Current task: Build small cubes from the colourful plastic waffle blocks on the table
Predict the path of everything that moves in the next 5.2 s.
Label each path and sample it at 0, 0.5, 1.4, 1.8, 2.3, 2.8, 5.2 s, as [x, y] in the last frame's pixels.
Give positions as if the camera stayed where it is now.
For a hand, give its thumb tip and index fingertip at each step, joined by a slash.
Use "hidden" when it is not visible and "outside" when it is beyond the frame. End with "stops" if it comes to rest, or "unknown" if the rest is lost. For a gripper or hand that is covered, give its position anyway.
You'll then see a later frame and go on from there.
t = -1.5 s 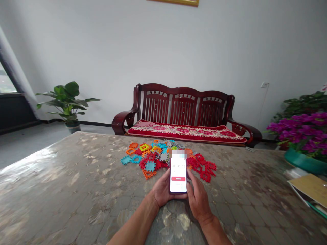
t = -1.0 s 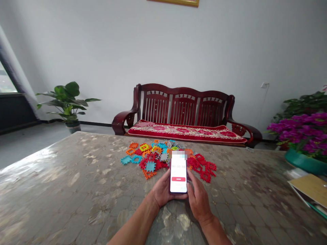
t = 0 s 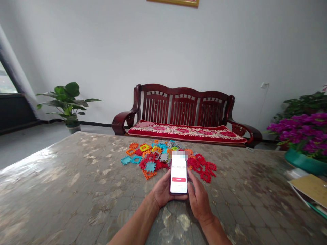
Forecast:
smartphone with red case: [179, 173] [179, 173] [179, 173] [181, 174] [183, 172] [224, 232] hidden
left hand: [171, 170]/[184, 174] [172, 170]/[184, 173] [171, 170]/[184, 174] [173, 171]/[185, 174] [177, 176]/[188, 175] [178, 176]/[184, 169] [188, 201]/[194, 205]
right hand: [190, 184]/[188, 172] [190, 184]/[189, 171] [190, 184]/[189, 172] [180, 184]/[192, 166] [178, 189]/[192, 164] outside/[235, 207] unknown

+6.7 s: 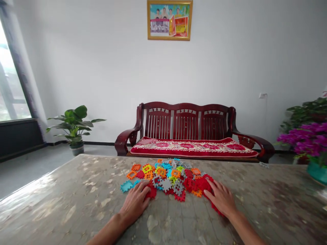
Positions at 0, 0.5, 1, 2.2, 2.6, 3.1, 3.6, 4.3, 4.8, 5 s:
pile of colourful waffle blocks: [168, 178] [170, 180] [166, 180] [166, 184] [159, 190] [162, 192] [158, 189] [151, 189] [155, 196] [152, 194]
left hand: [148, 196]/[151, 194] [141, 187]/[145, 187] [133, 181]/[136, 180] [162, 166]/[163, 162] [147, 172]/[151, 168] [151, 194]/[156, 182] [170, 217]/[177, 194] [169, 195]/[174, 185] [147, 187]/[151, 180] [165, 211]/[170, 197]
right hand: [207, 190]/[208, 181] [209, 192]/[210, 191] [187, 191]/[187, 192] [171, 166]/[171, 162] [162, 171]/[158, 167] [189, 167]/[188, 164] [183, 177]/[183, 174] [173, 173]/[170, 179] [171, 169]/[166, 172] [197, 179]/[193, 178]

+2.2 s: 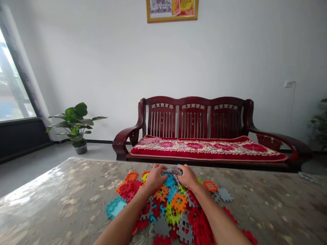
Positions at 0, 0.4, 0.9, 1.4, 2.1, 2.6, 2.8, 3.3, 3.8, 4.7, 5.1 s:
pile of colourful waffle blocks: [170, 204] [160, 217] [163, 223] [159, 213] [148, 217] [153, 228] [148, 229] [145, 225] stops
left hand: [165, 175]/[166, 170] [145, 186]/[150, 181] [146, 229]/[154, 208] outside/[186, 228] [174, 235]/[181, 217] [140, 219]/[146, 206] outside/[175, 242] outside outside outside outside
right hand: [176, 176]/[176, 170] [164, 187]/[159, 181] [202, 181]/[199, 175] [194, 195]/[192, 189] [179, 192]/[176, 201] [177, 189]/[170, 190] [216, 204]/[209, 198] [227, 231]/[219, 218] [231, 232]/[221, 217] outside/[234, 225] outside/[239, 225]

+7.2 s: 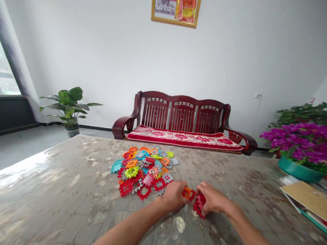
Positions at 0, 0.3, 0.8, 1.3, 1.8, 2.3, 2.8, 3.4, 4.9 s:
pile of colourful waffle blocks: [145, 171] [145, 171] [145, 171] [147, 172] [148, 172] [146, 176] [143, 175] [145, 179] [132, 172]
handful of red waffle blocks: [199, 203] [200, 202] [199, 196] hidden hidden hidden hidden hidden hidden
orange waffle block: [188, 193] [169, 174] [136, 155] hidden hidden hidden hidden hidden hidden
left hand: [185, 197]/[185, 193] [167, 178]/[168, 176] [139, 158]/[137, 156] [128, 158]/[124, 153] [123, 162]/[120, 160] [122, 161]/[121, 158] [124, 162]/[123, 159] [130, 166]/[129, 159] [124, 177]/[121, 161]
right hand: [204, 217]/[198, 198] [204, 215]/[198, 199] [200, 206]/[198, 195] [164, 158]/[167, 154] [172, 160]/[172, 157] [166, 150]/[165, 149] [156, 152]/[155, 154] [176, 165]/[175, 162] [146, 159]/[148, 157]

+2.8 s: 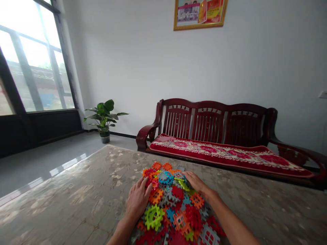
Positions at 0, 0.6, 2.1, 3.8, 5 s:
pile of colourful waffle blocks: [172, 204] [176, 217] [158, 201] [160, 194] [165, 198]
left hand: [150, 185]/[148, 179] [158, 195]/[156, 182] [150, 210]/[147, 184] [164, 163]/[162, 160] [181, 175]/[178, 166]
right hand: [186, 172]/[183, 173] [218, 200]/[213, 192] [174, 182]/[176, 178] [191, 177]/[190, 176] [191, 178]/[189, 176]

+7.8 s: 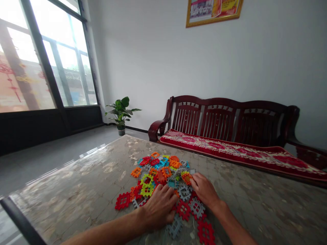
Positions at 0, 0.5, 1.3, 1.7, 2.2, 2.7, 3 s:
grey waffle block: [197, 208] [197, 208] [196, 209] [189, 189] [193, 183] stops
left hand: [174, 213]/[174, 205] [167, 190]/[171, 192] [183, 234]/[182, 225] [169, 184]/[170, 183] outside/[175, 216] outside/[198, 223] [208, 239]/[210, 211]
right hand: [191, 179]/[190, 183] [184, 163]/[180, 164] [195, 213]/[190, 201] [186, 189]/[184, 179] [193, 212]/[196, 194] [202, 189]/[199, 180] [226, 200]/[225, 191]

